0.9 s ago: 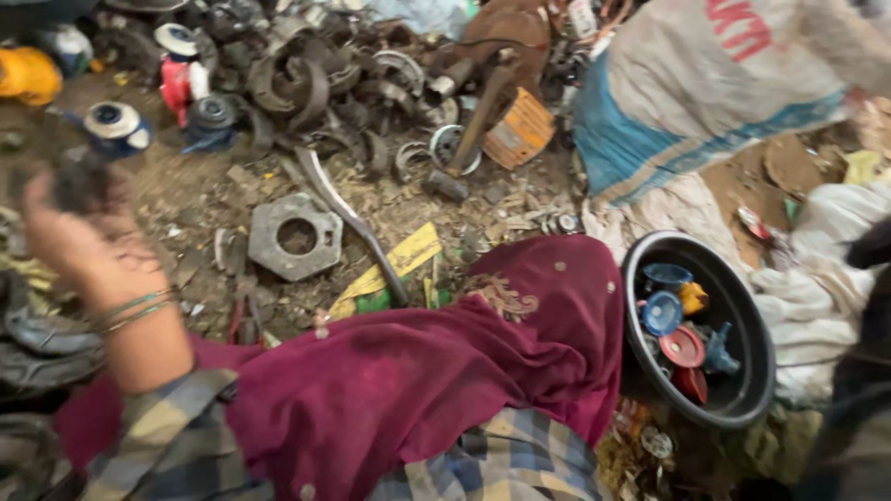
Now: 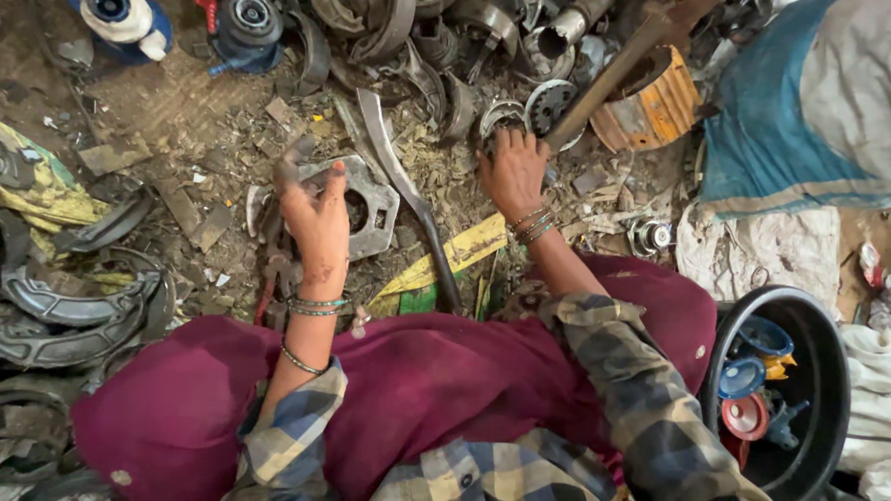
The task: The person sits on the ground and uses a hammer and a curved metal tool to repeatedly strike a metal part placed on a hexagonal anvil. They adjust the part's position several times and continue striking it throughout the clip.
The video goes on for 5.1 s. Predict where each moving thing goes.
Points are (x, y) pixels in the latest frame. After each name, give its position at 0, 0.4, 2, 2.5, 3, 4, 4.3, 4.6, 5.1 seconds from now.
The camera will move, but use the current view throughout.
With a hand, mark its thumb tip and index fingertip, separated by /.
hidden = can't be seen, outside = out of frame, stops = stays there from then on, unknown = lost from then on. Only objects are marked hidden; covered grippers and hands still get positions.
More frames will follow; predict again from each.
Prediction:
curved metal blade tool: (409, 195) (409, 195) (409, 195) (409, 195) (409, 195) (413, 191) (413, 192) (420, 185) (422, 178)
small round metal housing part: (503, 125) (504, 124) (351, 178) (353, 197) (350, 195) (331, 200) (331, 202) (337, 198) (341, 195)
left hand: (340, 161)/(309, 143) (359, 173)/(341, 156) (387, 199)/(343, 186) (401, 223)/(366, 198) (398, 220)/(354, 195) (332, 147)/(300, 134) (339, 150)/(302, 136) (342, 155)/(305, 138) (343, 158)/(312, 144)
right hand: (478, 156)/(496, 137) (508, 128)/(513, 117) unknown

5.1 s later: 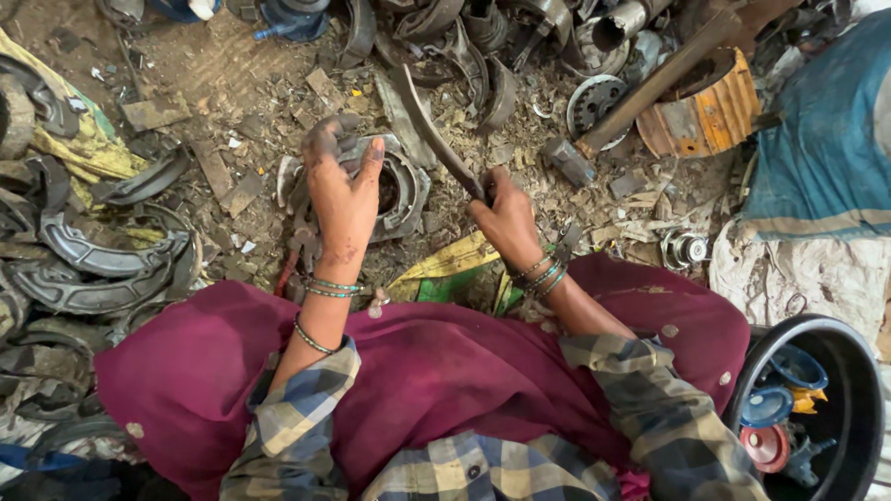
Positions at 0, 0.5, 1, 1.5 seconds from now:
curved metal blade tool: (457, 167) (526, 122) (559, 112) (548, 110)
left hand: (380, 138)/(351, 121) (388, 146)/(359, 130) (392, 151)/(364, 130) (393, 154)/(369, 134)
right hand: (476, 205)/(487, 187) (516, 160)/(529, 155) (544, 136)/(566, 124) (535, 146)/(551, 122)

